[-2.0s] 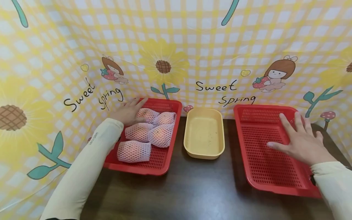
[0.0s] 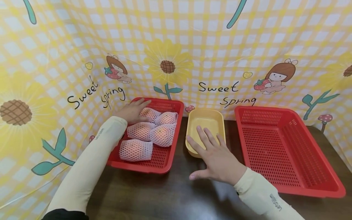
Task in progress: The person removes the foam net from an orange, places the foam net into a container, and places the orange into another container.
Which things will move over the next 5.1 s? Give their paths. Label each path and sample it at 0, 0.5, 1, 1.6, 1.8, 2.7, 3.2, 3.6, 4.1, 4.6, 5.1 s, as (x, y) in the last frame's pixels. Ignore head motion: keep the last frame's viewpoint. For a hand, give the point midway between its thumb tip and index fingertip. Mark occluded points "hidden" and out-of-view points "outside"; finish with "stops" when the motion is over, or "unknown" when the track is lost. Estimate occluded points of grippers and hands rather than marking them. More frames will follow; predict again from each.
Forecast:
orange: (147, 115) (147, 115) (147, 115) (147, 115) (147, 115) (147, 115) (147, 115) (147, 115) (148, 110) (147, 103) (144, 99)
white foam net: (150, 116) (150, 116) (150, 116) (150, 116) (150, 116) (150, 116) (150, 116) (150, 116) (151, 111) (150, 104) (147, 100)
left hand: (146, 110) (145, 111) (146, 112) (145, 112) (144, 110) (145, 113) (149, 114) (147, 114) (143, 110) (142, 103) (140, 99)
right hand: (182, 156) (164, 168) (156, 179) (154, 186) unknown

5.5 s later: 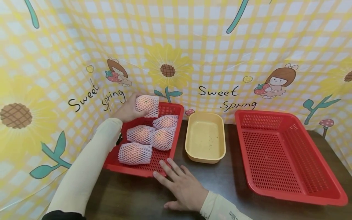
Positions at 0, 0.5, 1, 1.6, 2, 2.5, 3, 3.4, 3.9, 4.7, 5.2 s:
orange: (144, 104) (148, 107) (153, 108) (158, 114) (164, 119) (174, 129) (180, 137) (184, 144) (188, 154) (199, 183) (200, 192)
white foam net: (147, 106) (151, 108) (156, 109) (162, 115) (168, 121) (177, 131) (184, 139) (187, 146) (191, 156) (203, 186) (204, 195)
left hand: (141, 104) (145, 106) (149, 107) (154, 112) (160, 119) (169, 129) (174, 136) (178, 142) (182, 152) (192, 178) (194, 187)
right hand: (153, 188) (153, 188) (157, 192) (162, 198) (170, 197) (180, 195) (190, 195) (194, 197) (200, 196) (210, 202) (212, 205)

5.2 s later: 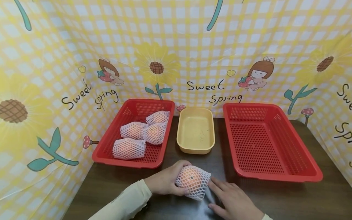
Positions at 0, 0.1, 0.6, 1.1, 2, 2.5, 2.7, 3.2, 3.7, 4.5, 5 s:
orange: (190, 180) (191, 181) (192, 184) (191, 185) (190, 184) (190, 184) (190, 184) (193, 184) (198, 180) (205, 172) (210, 168)
white foam net: (194, 182) (194, 183) (195, 186) (193, 186) (192, 186) (190, 185) (189, 185) (189, 184) (189, 180) (187, 178) (186, 175)
left hand: (184, 176) (185, 178) (186, 181) (185, 182) (175, 182) (174, 182) (174, 182) (172, 184) (169, 183) (168, 184) (167, 186)
right hand: (201, 192) (201, 193) (202, 191) (197, 187) (198, 190) (192, 192) (190, 192) (191, 187) (192, 179) (199, 172) (204, 168)

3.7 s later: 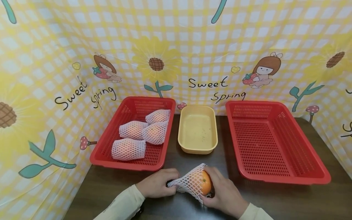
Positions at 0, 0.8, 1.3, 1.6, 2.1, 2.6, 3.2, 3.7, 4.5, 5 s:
orange: (201, 183) (209, 175) (214, 171) (216, 168) (226, 157) (237, 144) (244, 130) (249, 116) (246, 110) (242, 112)
white foam net: (191, 183) (189, 180) (188, 177) (188, 176) (189, 180) stops
right hand: (195, 181) (202, 175) (207, 170) (210, 166) (218, 154) (229, 141) (236, 130) (241, 115) (237, 108) (234, 111)

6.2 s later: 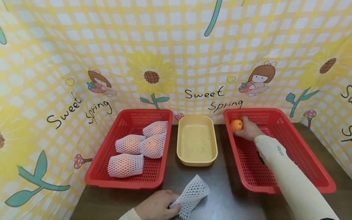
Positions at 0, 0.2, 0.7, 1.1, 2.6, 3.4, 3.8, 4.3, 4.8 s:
white foam net: (192, 196) (192, 196) (193, 196) (198, 188) (207, 134) (199, 129) (196, 131) (190, 139) (190, 139)
left hand: (178, 205) (178, 205) (178, 199) (179, 189) (190, 138) (186, 131) (183, 133) (191, 128) (192, 132)
right hand: (230, 126) (230, 127) (230, 127) (233, 124) (236, 124) stops

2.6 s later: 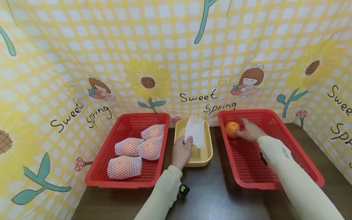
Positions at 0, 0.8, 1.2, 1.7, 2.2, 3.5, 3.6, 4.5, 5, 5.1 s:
white foam net: (195, 131) (190, 128) (188, 130) (181, 136) stops
left hand: (185, 139) (182, 133) (179, 135) (186, 130) (188, 134) (170, 118) (167, 118) (153, 124) stops
right hand: (230, 125) (231, 126) (231, 126) (232, 126) (231, 127) (212, 125) (209, 126) (179, 156) (165, 172) (161, 178)

